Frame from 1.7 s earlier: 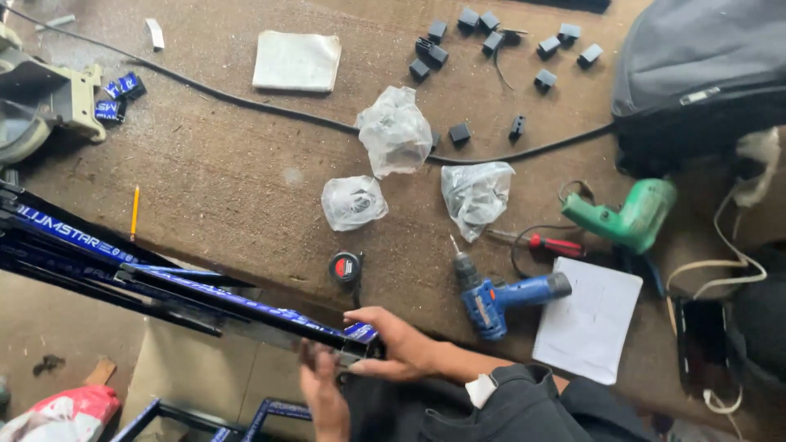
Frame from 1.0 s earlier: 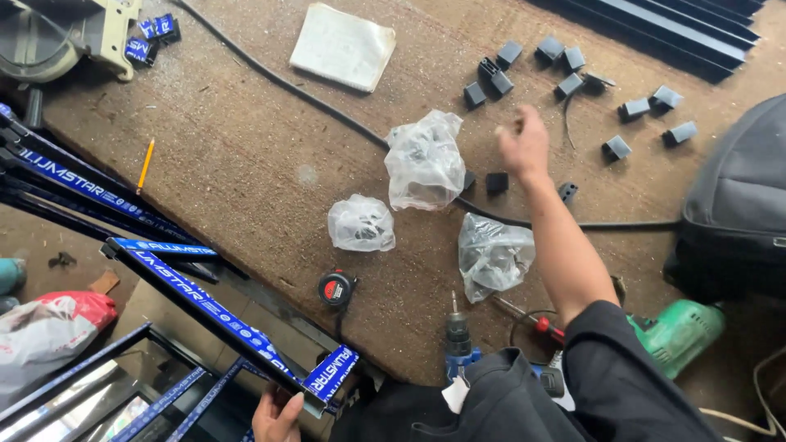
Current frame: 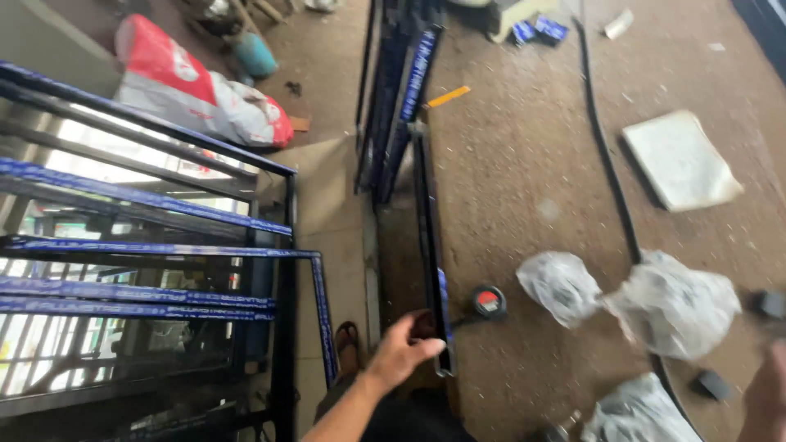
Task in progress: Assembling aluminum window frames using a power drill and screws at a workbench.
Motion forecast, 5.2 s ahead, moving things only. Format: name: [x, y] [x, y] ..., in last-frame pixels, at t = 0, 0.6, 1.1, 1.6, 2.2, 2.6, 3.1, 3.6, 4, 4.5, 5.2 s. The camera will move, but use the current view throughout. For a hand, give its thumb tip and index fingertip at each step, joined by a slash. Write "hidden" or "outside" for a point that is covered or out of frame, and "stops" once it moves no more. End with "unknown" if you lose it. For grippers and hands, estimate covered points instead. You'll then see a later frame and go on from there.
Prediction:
small black plastic corner piece: [691, 328] [451, 357] [443, 367] [439, 353] hidden hidden hidden hidden hidden hidden hidden
left hand: [441, 347]/[436, 317] [400, 317]/[410, 307] [346, 314]/[350, 318] [400, 362]/[415, 351] [437, 379]/[443, 366] [428, 394]/[433, 376] [393, 410]/[400, 411] [411, 424]/[422, 423] outside [395, 441]/[398, 436] [445, 344]/[453, 332]
right hand: [766, 329]/[765, 323] [442, 375]/[463, 349] [433, 365]/[453, 355] [447, 355]/[464, 344] outside/[593, 434] outside/[615, 438] [659, 415]/[660, 428] [583, 418]/[588, 424] outside outside outside

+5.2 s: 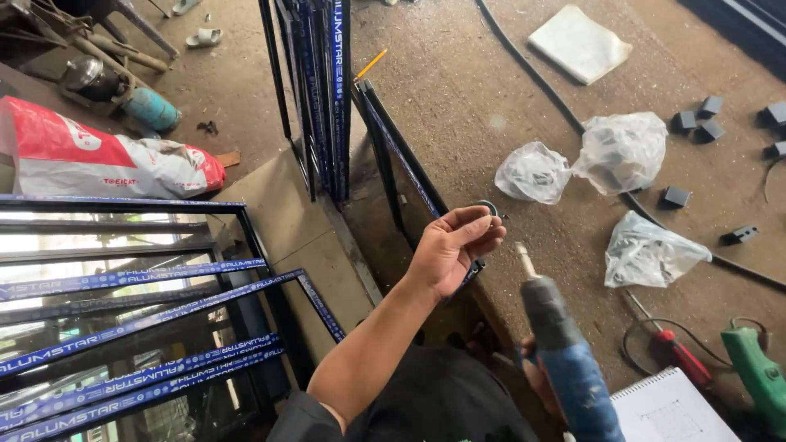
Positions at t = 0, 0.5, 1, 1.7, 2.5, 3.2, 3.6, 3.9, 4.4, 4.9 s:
blue cordless drill: [570, 368] [563, 375] [535, 402] [530, 379] [530, 377] [559, 312] [532, 315] stops
small black plastic corner piece: hidden hidden hidden [474, 256] [474, 256] [474, 256] [474, 256] [482, 253] [494, 243] [474, 252]
small screw: [502, 219] [502, 254] [481, 293] [478, 280] [473, 279] [428, 263] [412, 295] [400, 296] [405, 286] [412, 294]
left hand: [484, 222]/[486, 210] [497, 247]/[497, 238] [487, 295]/[487, 301] [482, 280]/[484, 283] [478, 287]/[483, 288] [431, 274]/[440, 282] [416, 302]/[424, 310] [405, 304]/[414, 310] [408, 296]/[415, 302] [417, 303]/[422, 308]
right hand: [528, 352]/[531, 342] [520, 360]/[522, 352] [527, 395]/[524, 367] [516, 373]/[514, 349] [526, 375]/[515, 347] [577, 337]/[582, 305] [477, 271]/[486, 245] [464, 264]/[481, 245] [506, 253]/[502, 227] [491, 257]/[470, 256]

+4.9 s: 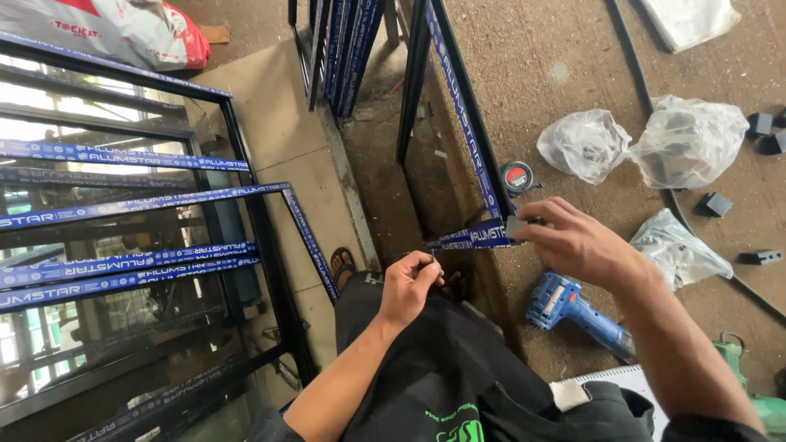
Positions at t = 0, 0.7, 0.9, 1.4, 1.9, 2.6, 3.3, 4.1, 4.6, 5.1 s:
black aluminum window frame with blue tape: [467, 113] [467, 113] [467, 113] [467, 113] [467, 113] [467, 113] [467, 113] [466, 116] [439, 123] [430, 136]
blue cordless drill: [559, 302] [559, 302] [559, 302] [549, 296] [552, 391] [544, 390] [523, 355] [527, 344] [493, 352] [483, 356]
small black plastic corner piece: [518, 228] [514, 231] [514, 234] [514, 234] [514, 234] [514, 234] [514, 234] [514, 234] [480, 245] [460, 244]
small screw: [434, 255] [438, 259] [446, 260] [478, 278] [523, 272] [509, 269] [501, 248] [494, 243] hidden hidden
left hand: [437, 266]/[441, 273] [440, 269]/[445, 273] [449, 271]/[453, 274] [477, 285]/[487, 286] [525, 279]/[535, 278] [512, 279]/[524, 275] [506, 252]/[513, 256] [490, 170]/[481, 175] [467, 198]/[472, 212] [456, 198]/[459, 218]
right hand: [536, 239]/[515, 233] [523, 229]/[499, 218] [523, 233]/[531, 192] [557, 330]/[575, 283] [527, 398]/[544, 369] [523, 382]/[527, 354] [500, 349]/[526, 317] [515, 338]/[530, 305] [504, 340]/[502, 316] [495, 337]/[491, 318]

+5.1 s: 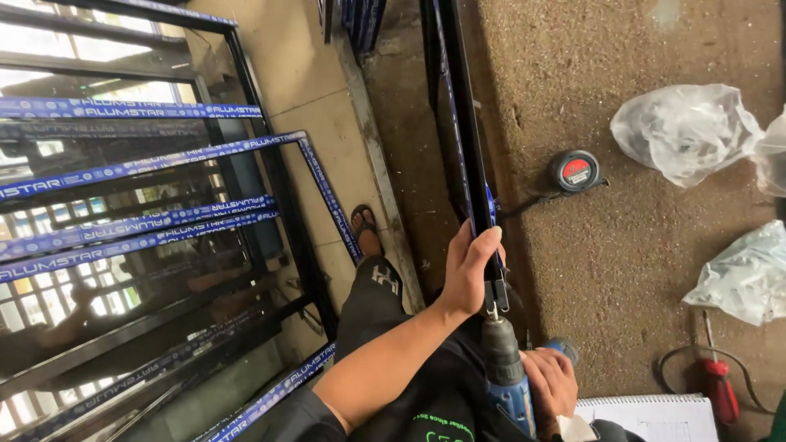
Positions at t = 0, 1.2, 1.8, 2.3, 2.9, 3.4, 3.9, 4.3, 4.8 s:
black aluminum window frame with blue tape: [469, 141] [503, 101] [398, 125] [384, 122] [382, 127] [379, 126] [381, 101] [358, 78] [354, 56]
blue cordless drill: [508, 390] [534, 384] [489, 396] [479, 395] [476, 394] [473, 402] [466, 395] [459, 385] [436, 377]
small black plastic corner piece: [496, 295] [532, 293] [451, 305] [438, 305] [438, 307] [438, 306] [424, 289] [409, 271] [398, 258]
left hand: [497, 230]/[499, 251] [525, 284]/[525, 246] [439, 299]/[444, 260] [430, 303]/[443, 254] [428, 308]/[434, 252] [429, 300]/[440, 252] [413, 204]/[426, 232] [397, 186]/[413, 223] [391, 176]/[407, 217]
right hand: [526, 375]/[524, 352] [497, 376]/[519, 358] [448, 395]/[441, 375] [435, 395]/[433, 380] [424, 384]/[438, 365] [429, 390]/[440, 369] [422, 377]/[455, 351] [411, 360]/[435, 348] [390, 361]/[418, 337]

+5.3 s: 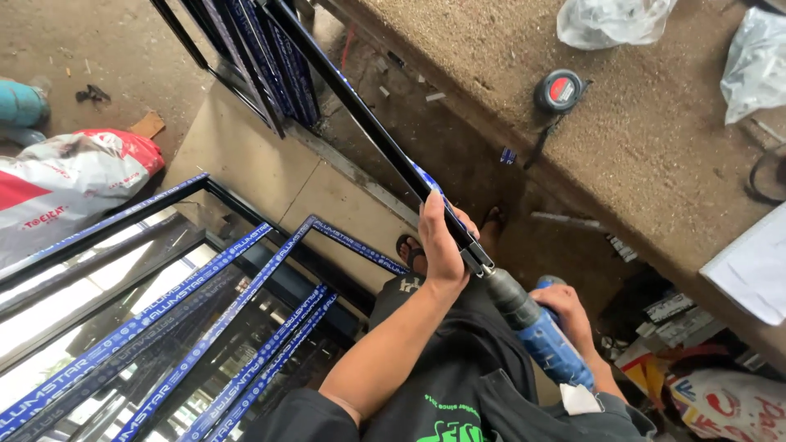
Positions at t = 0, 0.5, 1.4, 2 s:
black aluminum window frame with blue tape: [375, 133] [385, 137] [392, 139] [390, 143]
blue cordless drill: [542, 336] [524, 352] [517, 357] [518, 363]
small black plastic corner piece: [476, 259] [474, 268] [470, 274] [469, 275]
left hand: [434, 195]/[455, 215] [441, 202]/[452, 220] [444, 207]/[454, 225] [442, 211]/[455, 231]
right hand: [533, 316]/[533, 297] [528, 319]/[530, 308] [536, 329]/[530, 316] [534, 337]/[529, 325]

